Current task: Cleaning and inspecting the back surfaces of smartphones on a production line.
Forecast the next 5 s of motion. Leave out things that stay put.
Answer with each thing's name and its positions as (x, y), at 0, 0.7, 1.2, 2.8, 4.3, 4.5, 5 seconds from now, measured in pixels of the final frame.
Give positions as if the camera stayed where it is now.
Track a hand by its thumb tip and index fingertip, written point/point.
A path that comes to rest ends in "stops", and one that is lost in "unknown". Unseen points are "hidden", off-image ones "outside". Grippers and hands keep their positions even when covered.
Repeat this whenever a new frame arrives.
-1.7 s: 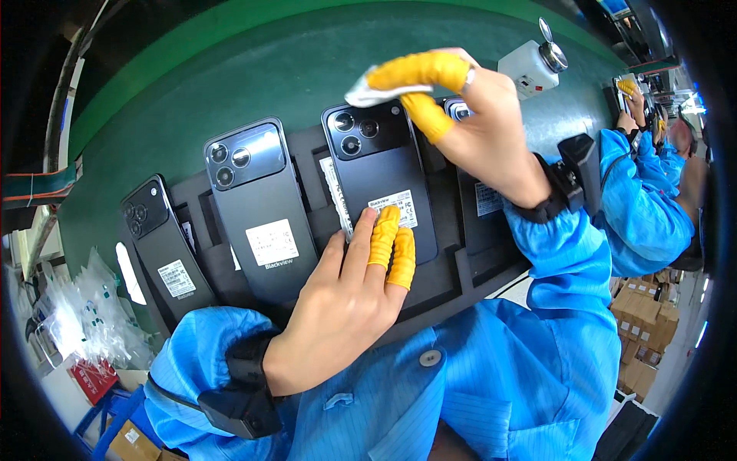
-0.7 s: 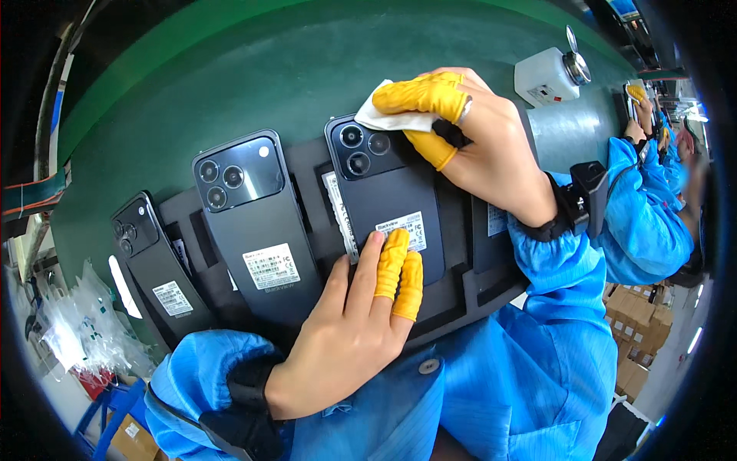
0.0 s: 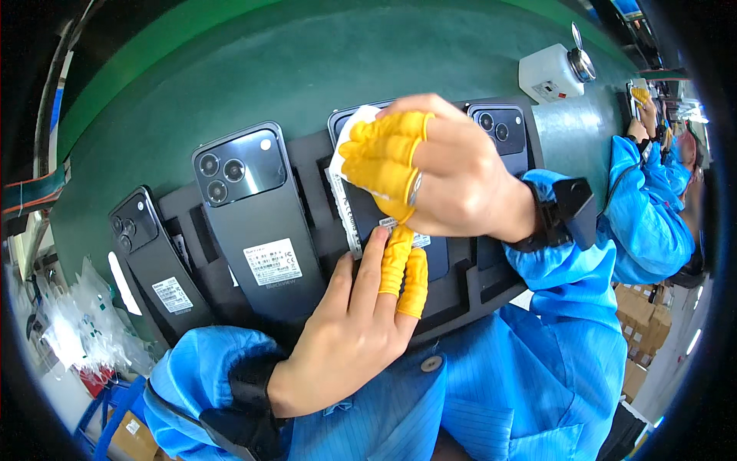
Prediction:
white cleaning wipe: (351, 136) (384, 131) (368, 135) (342, 118) (393, 160) stops
right hand: (382, 191)/(368, 170) (409, 142)/(393, 128) (397, 180)/(376, 165) (383, 159)/(370, 149) (418, 160)/(402, 149) stops

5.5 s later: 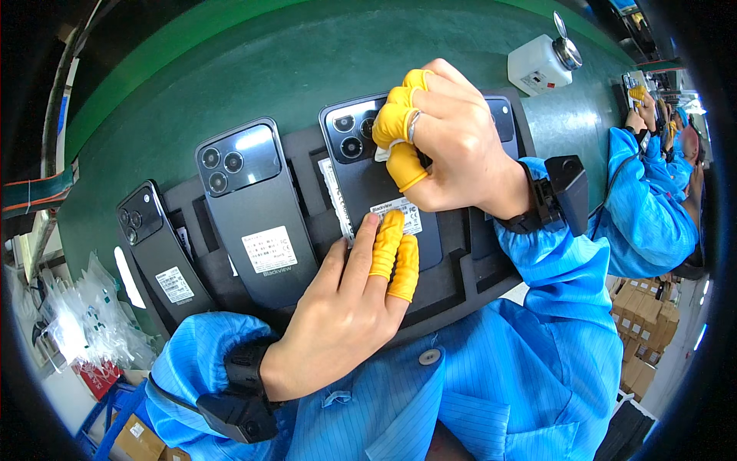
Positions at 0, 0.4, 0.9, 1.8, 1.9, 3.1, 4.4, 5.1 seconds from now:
white cleaning wipe: (383, 152) (384, 152) (342, 97) (338, 133) (339, 133) (360, 148) (368, 148) (354, 126)
right hand: (408, 150)/(390, 138) (409, 151)/(388, 137) (378, 120)/(360, 106) (375, 165)/(354, 160) (374, 165)/(355, 161) (393, 170)/(379, 161) (401, 163)/(380, 156) (387, 154)/(364, 145)

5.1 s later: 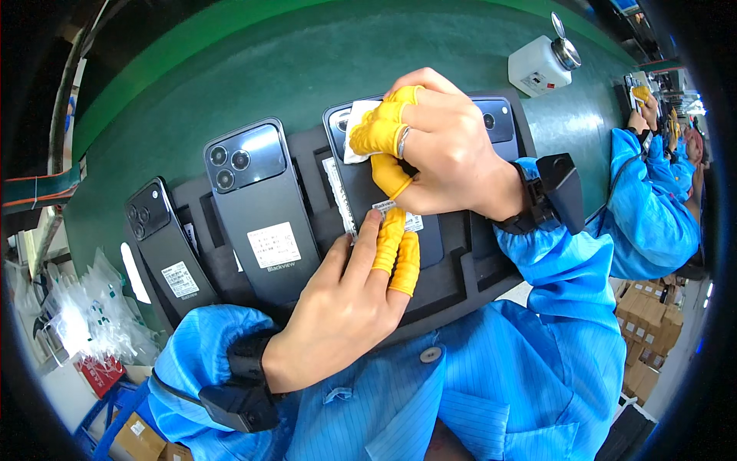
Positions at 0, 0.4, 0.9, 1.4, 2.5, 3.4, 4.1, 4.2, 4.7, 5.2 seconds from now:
white cleaning wipe: (357, 127) (373, 144) (338, 112) (362, 138) (340, 114) (360, 125) (334, 117) (334, 119) (350, 159) (337, 116)
right hand: (389, 154)/(366, 145) (398, 163)/(381, 152) (382, 141)/(365, 128) (389, 158)/(368, 142) (371, 149)/(362, 136) (390, 151)/(370, 143) (374, 151)/(353, 138) (373, 159)/(358, 150) (386, 186)/(375, 179) (372, 151)/(379, 148)

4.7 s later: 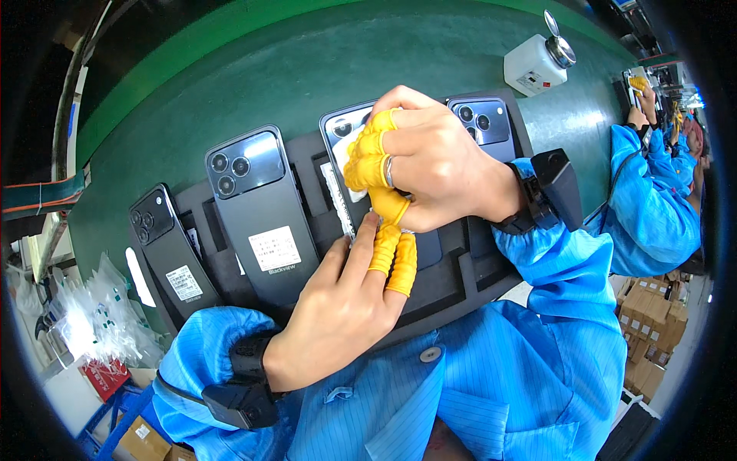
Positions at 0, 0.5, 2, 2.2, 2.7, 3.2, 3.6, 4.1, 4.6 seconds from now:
white cleaning wipe: (348, 161) (335, 120) (392, 141) (395, 107) (396, 214) (436, 79) (385, 101) (345, 116) (350, 150)
left hand: (387, 289)/(401, 242) (388, 287)/(400, 241) (387, 281)/(401, 239) (383, 261)/(392, 220) (349, 216)/(352, 175) (351, 231)/(358, 182) (370, 283)/(398, 250) stops
right hand: (384, 187)/(373, 181) (371, 154)/(376, 150) (412, 151)/(398, 147) (405, 121)/(381, 95) (380, 151)/(344, 108) (450, 81)/(443, 51) (400, 104)/(384, 89) (388, 153)/(360, 140) (384, 207)/(376, 191)

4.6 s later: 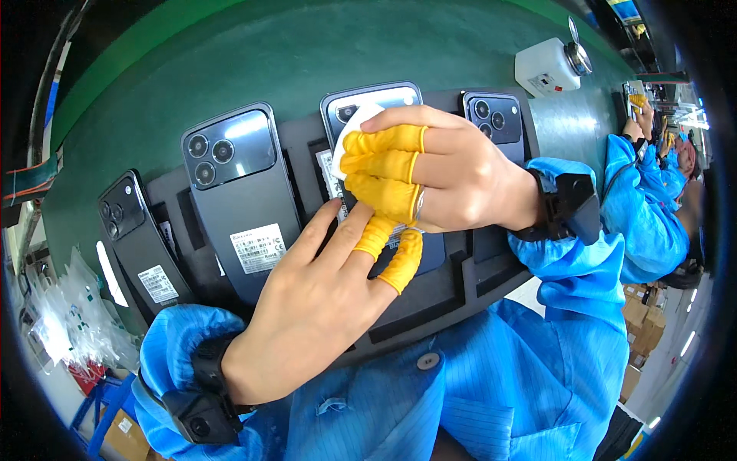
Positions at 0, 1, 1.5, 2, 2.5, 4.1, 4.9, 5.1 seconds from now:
white cleaning wipe: (351, 138) (384, 114) (527, 124) (572, 130) (575, 137) (297, 293) stops
left hand: (369, 288)/(398, 249) (366, 286)/(394, 249) (352, 283)/(388, 247) (348, 272)/(380, 239) (364, 306)/(391, 264) (256, 154)/(231, 95) (258, 143)/(232, 90) (269, 149)/(241, 94)
right hand: (386, 206)/(379, 188) (413, 174)/(392, 151) (532, 126)/(530, 109) (579, 129)/(579, 112) (583, 144)/(581, 121) (336, 310)/(312, 300) (340, 303)/(309, 296) (340, 303)/(309, 296)

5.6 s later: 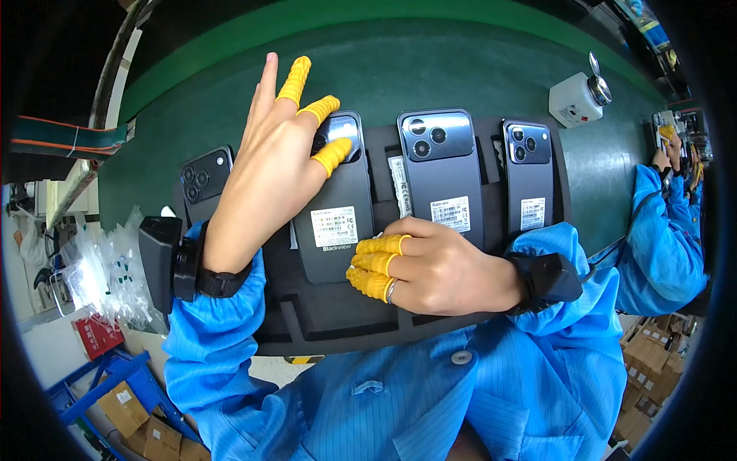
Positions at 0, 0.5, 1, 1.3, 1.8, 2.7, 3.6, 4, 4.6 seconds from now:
white cleaning wipe: (350, 272) hidden hidden hidden (350, 275) (402, 241) hidden hidden hidden
left hand: (338, 143)/(329, 101) (338, 160)/(340, 138) (332, 140)/(325, 133) (312, 126)/(316, 101) (312, 128)/(313, 114) (340, 110)/(344, 93) (434, 139)/(423, 101) (435, 141)/(426, 101) (457, 117)/(454, 110)
right hand: (385, 292)/(372, 278) (387, 289)/(380, 279) (385, 292)/(381, 279) (386, 293)/(382, 281) (387, 294)/(388, 281) (434, 256)/(434, 246) (429, 254)/(429, 247) (429, 253)/(408, 238) (425, 251)/(407, 237)

